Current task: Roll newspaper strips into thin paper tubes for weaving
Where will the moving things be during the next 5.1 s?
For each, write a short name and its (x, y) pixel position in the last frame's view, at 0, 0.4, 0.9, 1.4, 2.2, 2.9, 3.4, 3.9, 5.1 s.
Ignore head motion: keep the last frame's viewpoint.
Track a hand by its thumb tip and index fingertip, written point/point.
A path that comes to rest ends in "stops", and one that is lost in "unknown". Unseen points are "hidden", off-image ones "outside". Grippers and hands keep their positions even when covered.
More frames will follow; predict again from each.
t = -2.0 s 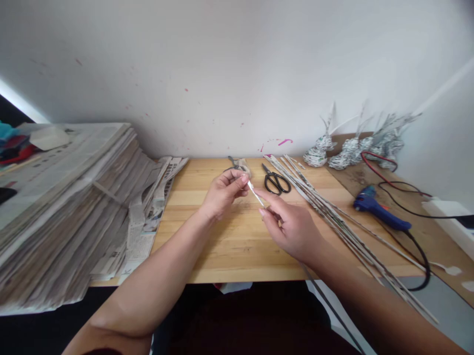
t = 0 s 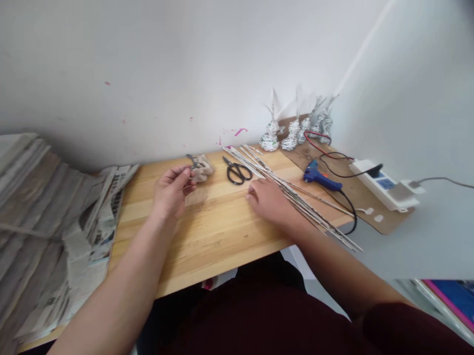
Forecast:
long newspaper strip: hidden hidden hidden hidden (124, 214) (190, 266) (204, 249) (189, 264) (203, 252)
left hand: (191, 169)/(188, 168) (179, 164)/(178, 166) (180, 162)/(187, 172) (149, 162)/(160, 167) (134, 177)/(144, 178) (189, 219)/(175, 204) (221, 293)/(224, 289) (216, 324)/(227, 306) (197, 213)/(194, 222)
right hand: (250, 194)/(251, 193) (254, 181)/(255, 183) (206, 169)/(209, 172) (200, 163)/(208, 166) (186, 167)/(196, 179) (179, 197)/(183, 196) (186, 169)/(191, 178) (183, 183)/(180, 188) (188, 177)/(191, 195)

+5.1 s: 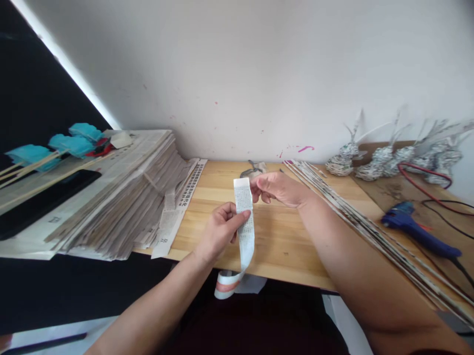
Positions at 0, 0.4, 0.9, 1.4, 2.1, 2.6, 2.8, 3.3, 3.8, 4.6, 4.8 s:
long newspaper strip: (247, 247) (265, 236) (242, 249) (253, 248) (251, 246) (250, 235) (250, 235) (247, 235) stops
left hand: (250, 212)/(244, 218) (275, 251)/(270, 245) (239, 288)/(238, 289) unknown
right hand: (254, 179)/(249, 195) (260, 169)/(255, 178) (254, 181)/(246, 184) (253, 182)/(245, 185) (247, 182)/(245, 187) (259, 165)/(261, 179) (257, 173)/(258, 179) (259, 171)/(262, 177) (264, 168)/(264, 172) (257, 173)/(254, 176) (256, 173)/(254, 177)

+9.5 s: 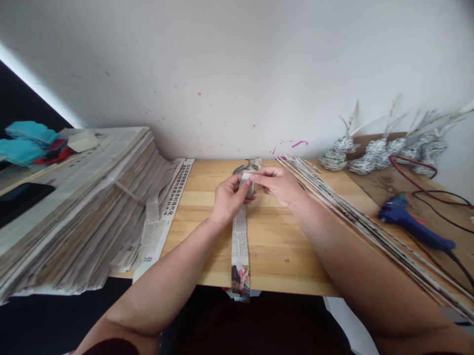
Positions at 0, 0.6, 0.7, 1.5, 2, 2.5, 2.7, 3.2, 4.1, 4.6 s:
right hand: (249, 177)/(249, 177) (247, 175)/(253, 179) (247, 175)/(254, 179) (250, 174)/(248, 177) (247, 175)/(255, 179) (256, 165)/(252, 174) (249, 175)/(247, 177) (250, 175)/(249, 176) (245, 177)/(256, 180) (248, 178)/(245, 179)

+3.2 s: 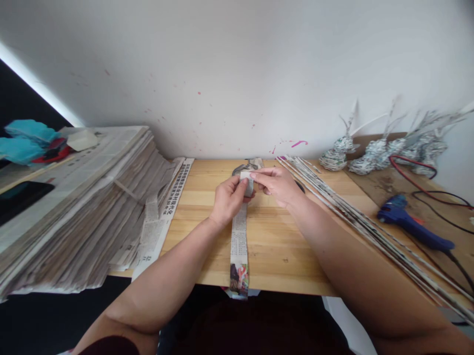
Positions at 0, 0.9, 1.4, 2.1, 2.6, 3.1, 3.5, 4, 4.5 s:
left hand: (252, 178)/(253, 181) (258, 187)/(255, 182) (256, 182)/(254, 185) (261, 188)/(257, 185) (257, 184)/(257, 186) (261, 189)/(259, 187) (258, 184)/(256, 185) stops

